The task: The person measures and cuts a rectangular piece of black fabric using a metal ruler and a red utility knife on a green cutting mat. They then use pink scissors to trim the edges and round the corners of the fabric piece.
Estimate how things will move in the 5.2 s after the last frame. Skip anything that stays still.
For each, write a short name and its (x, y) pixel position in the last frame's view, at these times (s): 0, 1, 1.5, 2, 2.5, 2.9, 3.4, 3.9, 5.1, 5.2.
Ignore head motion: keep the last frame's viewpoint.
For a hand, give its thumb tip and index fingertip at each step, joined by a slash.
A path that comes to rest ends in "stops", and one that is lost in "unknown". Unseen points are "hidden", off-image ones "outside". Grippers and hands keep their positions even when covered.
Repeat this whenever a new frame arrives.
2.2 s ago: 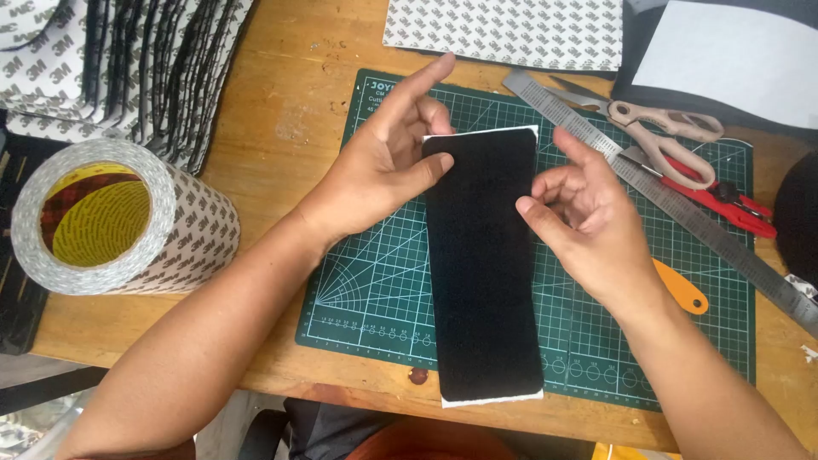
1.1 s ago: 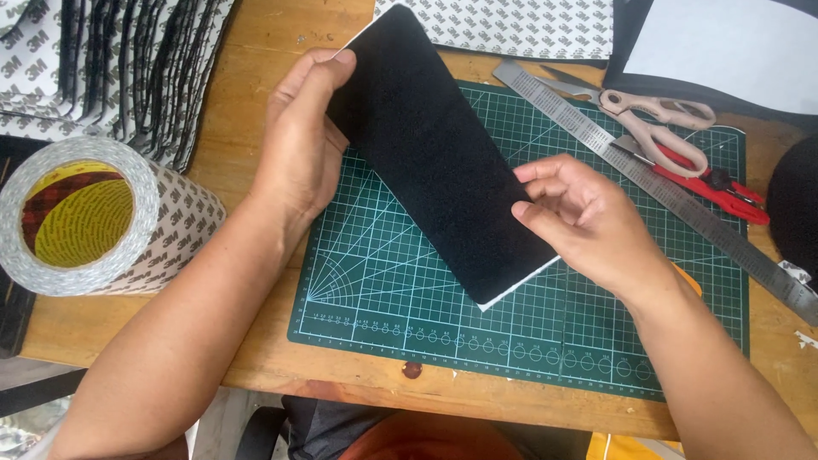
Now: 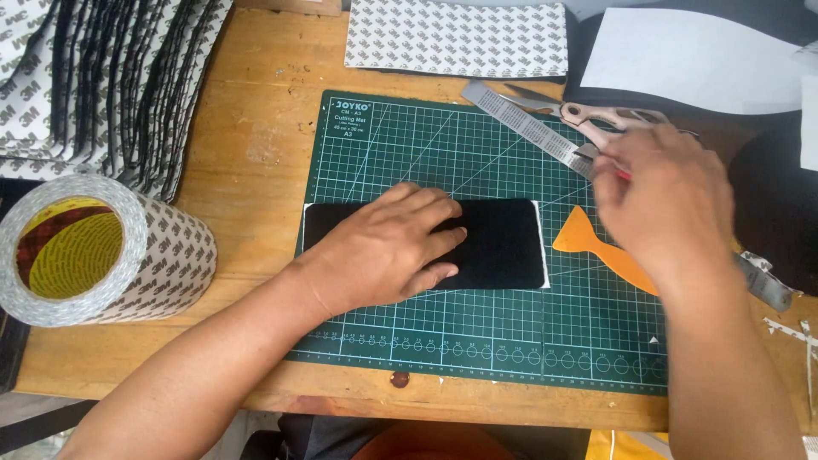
black rectangular fabric piece: (424, 244) (412, 251) (398, 250) stops
metal ruler: (613, 185) (596, 182) (600, 184) (619, 193) (553, 290) (508, 329) (502, 329) (509, 325) (511, 319) (512, 318)
left hand: (457, 272)/(464, 233) (463, 291)/(478, 247) (464, 297)/(459, 252) (463, 294)/(491, 246) (473, 293)/(494, 246) (497, 301)/(512, 231) (498, 306)/(505, 241) (503, 304)/(512, 233) (507, 313)/(516, 230) (507, 313)/(516, 230)
right hand: (600, 163)/(610, 154) (650, 240)/(675, 223) (660, 238)/(659, 211) (672, 272)/(667, 244) (558, 420)/(570, 349) (493, 431)/(522, 352) outside/(495, 391) (476, 454)/(497, 398) stops

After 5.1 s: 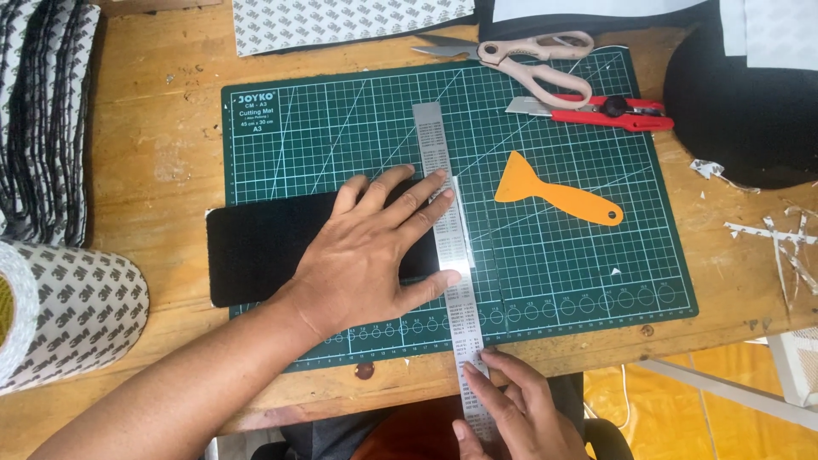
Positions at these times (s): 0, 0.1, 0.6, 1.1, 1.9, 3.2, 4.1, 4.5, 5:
red utility knife: (597, 114) (597, 114) (597, 114) (597, 114) (597, 114) (594, 120) (646, 140) (591, 210) (540, 253)
right hand: (457, 424)/(468, 366) (457, 424)/(468, 365) (459, 423)/(469, 368) (459, 422)/(469, 368) (457, 424)/(470, 370) (601, 142)/(605, 102) (663, 151)/(649, 116) (578, 258)/(590, 201) (531, 303)/(560, 228)

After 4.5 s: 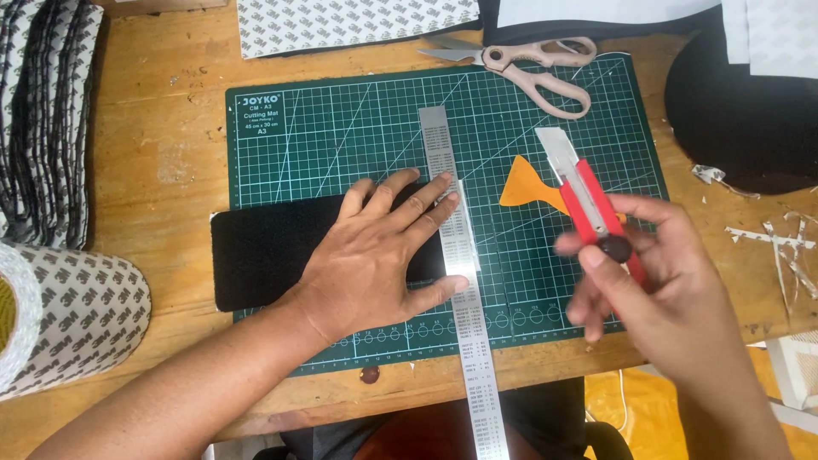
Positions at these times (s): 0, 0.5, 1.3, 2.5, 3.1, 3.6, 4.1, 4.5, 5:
red utility knife: (593, 215) (543, 257) (531, 257) (533, 263) (531, 263) (518, 267) (491, 251) (485, 251) (481, 250)
right hand: (581, 262)/(592, 206) (534, 308)/(563, 233) (518, 308)/(548, 232) (524, 316)/(553, 244) (521, 315)/(551, 243) (505, 313)/(534, 241) (480, 295)/(505, 223) (475, 291)/(498, 217) (471, 289)/(497, 214)

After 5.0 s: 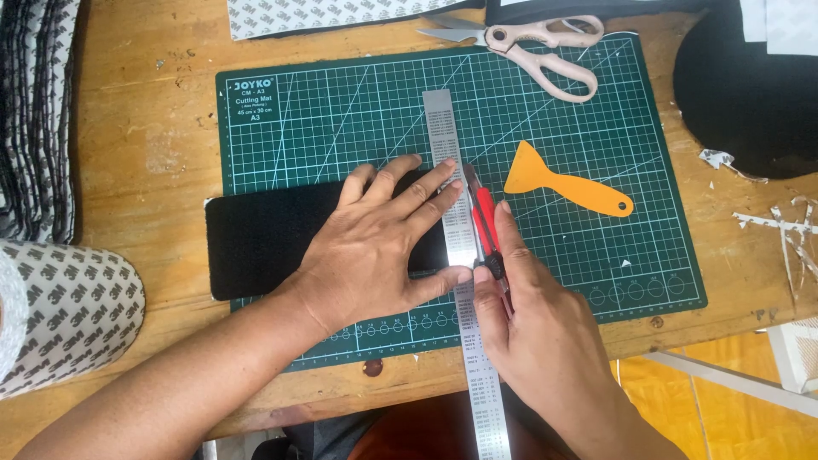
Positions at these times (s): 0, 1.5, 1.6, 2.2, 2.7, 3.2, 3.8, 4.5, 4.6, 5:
red utility knife: (488, 240) (495, 314) (496, 322) (523, 343) (490, 232) (484, 235) (489, 270) (503, 348) (508, 357) (558, 227)
right hand: (477, 280)/(502, 202) (484, 373)/(499, 288) (487, 378)/(502, 293) (511, 387)/(526, 306) (481, 275)/(498, 199) (478, 277)/(490, 204) (482, 320)/(490, 241) (497, 408)/(506, 325) (503, 420)/(515, 337) (540, 282)/(547, 217)

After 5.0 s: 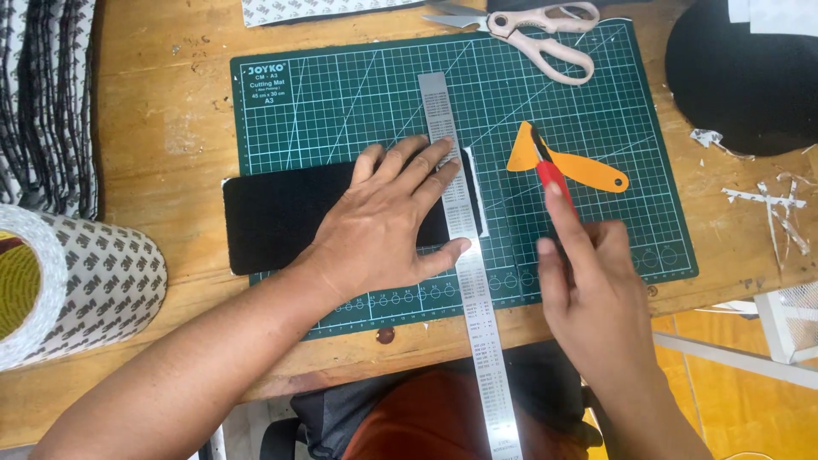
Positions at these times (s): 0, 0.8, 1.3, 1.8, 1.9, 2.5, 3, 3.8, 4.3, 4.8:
metal ruler: (468, 256) (462, 252) (457, 246) stops
red utility knife: (560, 198) (582, 168) (640, 137) (536, 163) (542, 161) (619, 124) stops
thin white tape offcut strip: (478, 192) (565, 167) (624, 146) (453, 183) (459, 189) (438, 169) (402, 137) (433, 127) (439, 174) (444, 167)
left hand: (467, 248)/(456, 161) (459, 247)/(450, 159) (450, 214)/(446, 155) (489, 208)/(508, 209) (493, 203)/(506, 208) (461, 177)/(463, 156) (429, 155)/(418, 154) (416, 140)/(438, 133) (434, 170)/(453, 158) (450, 190)/(465, 170)
right hand: (543, 252)/(549, 190) (562, 211)/(581, 139) (626, 177)/(642, 116) (507, 227)/(530, 143) (519, 218)/(536, 141) (507, 233)/(506, 183) (447, 195)/(444, 181) (473, 176)/(478, 164) (453, 173)/(454, 160) (452, 169)/(452, 152)

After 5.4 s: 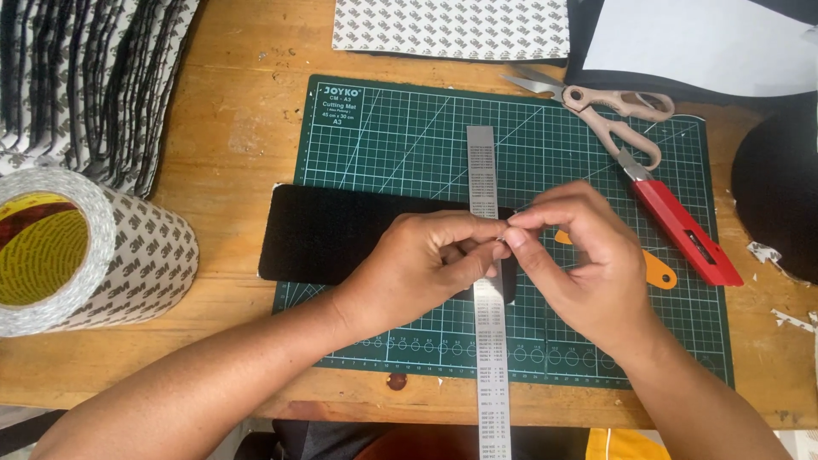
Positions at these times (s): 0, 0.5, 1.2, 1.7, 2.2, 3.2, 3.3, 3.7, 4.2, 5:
black rectangular fabric piece: (389, 244) (389, 244) (389, 244) (389, 244) (398, 222) (386, 252) stops
metal ruler: (488, 300) (488, 300) (488, 300) (488, 300) (497, 287) (599, 266) (590, 272) (540, 303) (512, 310) (510, 313)
thin white tape offcut strip: (502, 235) (502, 236) (785, 273) hidden hidden hidden hidden hidden hidden hidden
left hand: (501, 256)/(519, 238) (493, 229)/(507, 241) (477, 238)/(468, 227) (476, 268)/(447, 231) (456, 261)/(467, 223) (453, 299)/(460, 269) (465, 294)/(470, 266) (487, 287)/(491, 264) (497, 297)/(502, 237) (505, 310)/(506, 243)
right hand: (512, 234)/(517, 223) (505, 251)/(509, 225) (798, 278)/(791, 288) unknown

